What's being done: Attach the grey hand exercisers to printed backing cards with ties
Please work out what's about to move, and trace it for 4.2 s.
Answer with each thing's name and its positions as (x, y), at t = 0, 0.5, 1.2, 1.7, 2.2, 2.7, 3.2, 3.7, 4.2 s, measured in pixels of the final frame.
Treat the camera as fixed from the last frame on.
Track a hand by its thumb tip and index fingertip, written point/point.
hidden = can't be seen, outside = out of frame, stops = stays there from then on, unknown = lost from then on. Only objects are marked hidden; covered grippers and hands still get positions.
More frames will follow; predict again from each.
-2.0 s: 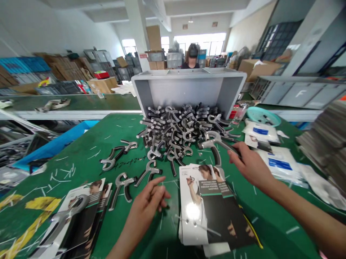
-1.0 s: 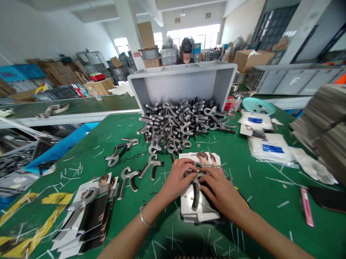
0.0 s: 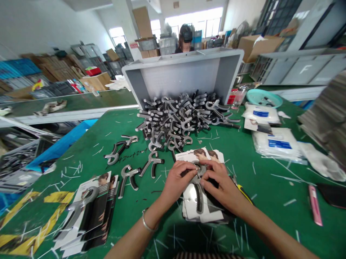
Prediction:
left hand: (197, 172)/(199, 171) (199, 176)/(201, 177) (212, 207)/(203, 193) (185, 200)/(186, 194) (191, 198)/(193, 196) (196, 203)/(197, 201) (195, 203)/(195, 203) (196, 204)/(200, 203) (194, 205)/(196, 208)
right hand: (203, 180)/(204, 184) (202, 178)/(201, 181) (208, 178)/(203, 175) (198, 204)/(200, 209) (205, 198)/(200, 198) (202, 208)/(202, 209) (205, 202)/(209, 208) (201, 202)/(202, 203) (200, 203)/(202, 207)

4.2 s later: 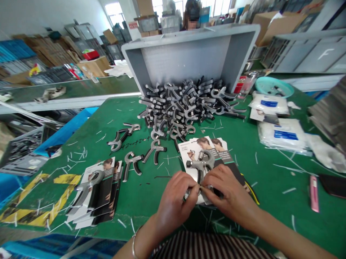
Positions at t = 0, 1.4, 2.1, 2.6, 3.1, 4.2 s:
grey hand exerciser: (203, 168) (202, 166) (185, 174) (201, 167) (204, 168) (190, 156)
printed backing card: (201, 171) (203, 172) (182, 181) (197, 169) (201, 166) (190, 163)
yellow and black cutting pliers: (249, 189) (238, 174) (254, 163) (232, 205) (228, 191) (228, 208)
left hand: (197, 189)/(198, 191) (193, 172)/(181, 151) (176, 172)/(179, 165) (194, 170)/(190, 158) (195, 172)/(194, 157) (182, 160)/(185, 153)
right hand: (203, 187)/(205, 191) (238, 187)/(239, 171) (257, 172)/(252, 172) (251, 223)/(222, 210) (234, 193)/(222, 205) (233, 226)/(220, 233)

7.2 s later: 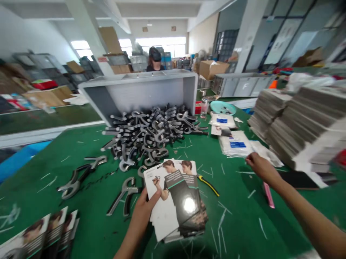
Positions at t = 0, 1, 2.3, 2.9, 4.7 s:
printed backing card: (170, 198) (140, 210) hidden (154, 204) hidden
white tie: (244, 173) (149, 188) (150, 196) (149, 197) (154, 193)
left hand: (161, 190)/(156, 183) (121, 199)/(135, 193) unknown
right hand: (242, 160)/(244, 161) (147, 189)/(144, 189) (152, 195)/(151, 197) (152, 195)/(151, 198) (161, 190)/(155, 193)

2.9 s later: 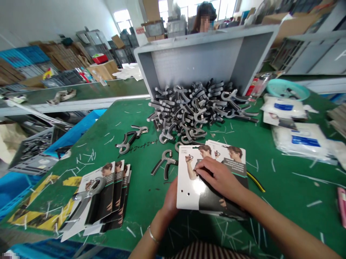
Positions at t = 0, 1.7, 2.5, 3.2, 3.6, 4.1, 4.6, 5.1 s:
printed backing card: (201, 178) hidden (194, 171) (205, 180) (212, 174) (213, 178) (209, 189) (209, 190)
white tie: (196, 171) (206, 169) (203, 168) hidden hidden hidden hidden hidden
white tie: hidden hidden hidden (307, 175) (298, 158) (246, 137) (200, 165) (194, 167)
right hand: (198, 170)/(197, 172) (212, 168)/(206, 169) (206, 172)/(202, 171) (301, 177)/(299, 174) (296, 159)/(298, 160) (226, 150)/(223, 150) (195, 167)/(193, 169) (197, 166)/(194, 168)

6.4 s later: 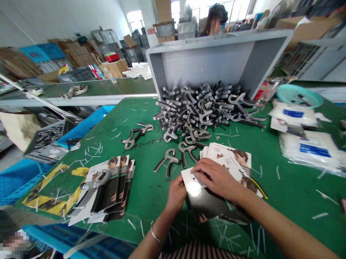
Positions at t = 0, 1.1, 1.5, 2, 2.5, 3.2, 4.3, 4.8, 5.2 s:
grey hand exerciser: (169, 160) (169, 160) (169, 160) (169, 160) (169, 160) (202, 153) (215, 178) stops
printed backing card: (210, 193) (209, 194) (209, 192) (211, 192) (218, 176) (225, 185) stops
left hand: (196, 182)/(193, 176) (195, 185)/(193, 176) (187, 177)/(186, 172) (193, 173)/(191, 167) (188, 180)/(191, 176) (197, 159)/(198, 157) (220, 166)/(221, 166) (221, 169)/(225, 168) (220, 169)/(222, 169)
right hand: (197, 174)/(194, 174) (198, 174)/(193, 174) (195, 181)/(193, 175) (195, 177)/(196, 178) (224, 176)/(223, 178) (226, 170)/(233, 170) (221, 170)/(221, 170) (228, 178)/(227, 183) (223, 177)/(223, 182)

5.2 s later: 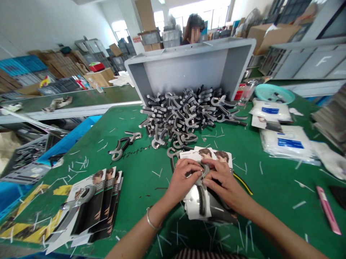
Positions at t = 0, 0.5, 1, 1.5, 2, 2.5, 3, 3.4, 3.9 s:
grey hand exerciser: (202, 181) (203, 182) (203, 183) (198, 176) (200, 170) (198, 179) stops
printed backing card: (204, 188) (204, 188) (204, 188) (201, 184) (201, 184) (200, 185) (198, 183) stops
left hand: (202, 172)/(204, 172) (202, 174)/(205, 174) (200, 172)/(200, 175) (215, 204)/(213, 192) (204, 185)/(206, 188) (208, 205)/(197, 185) (187, 198)/(186, 194) (185, 193)/(187, 190) (190, 196)/(193, 195)
right hand: (205, 180)/(206, 185) (205, 180)/(204, 185) (206, 175)/(204, 177) (205, 171)/(201, 169) (204, 170)/(201, 170) (207, 182)/(203, 182) (197, 198)/(197, 201) (196, 198)/(195, 200) (200, 192)/(199, 195)

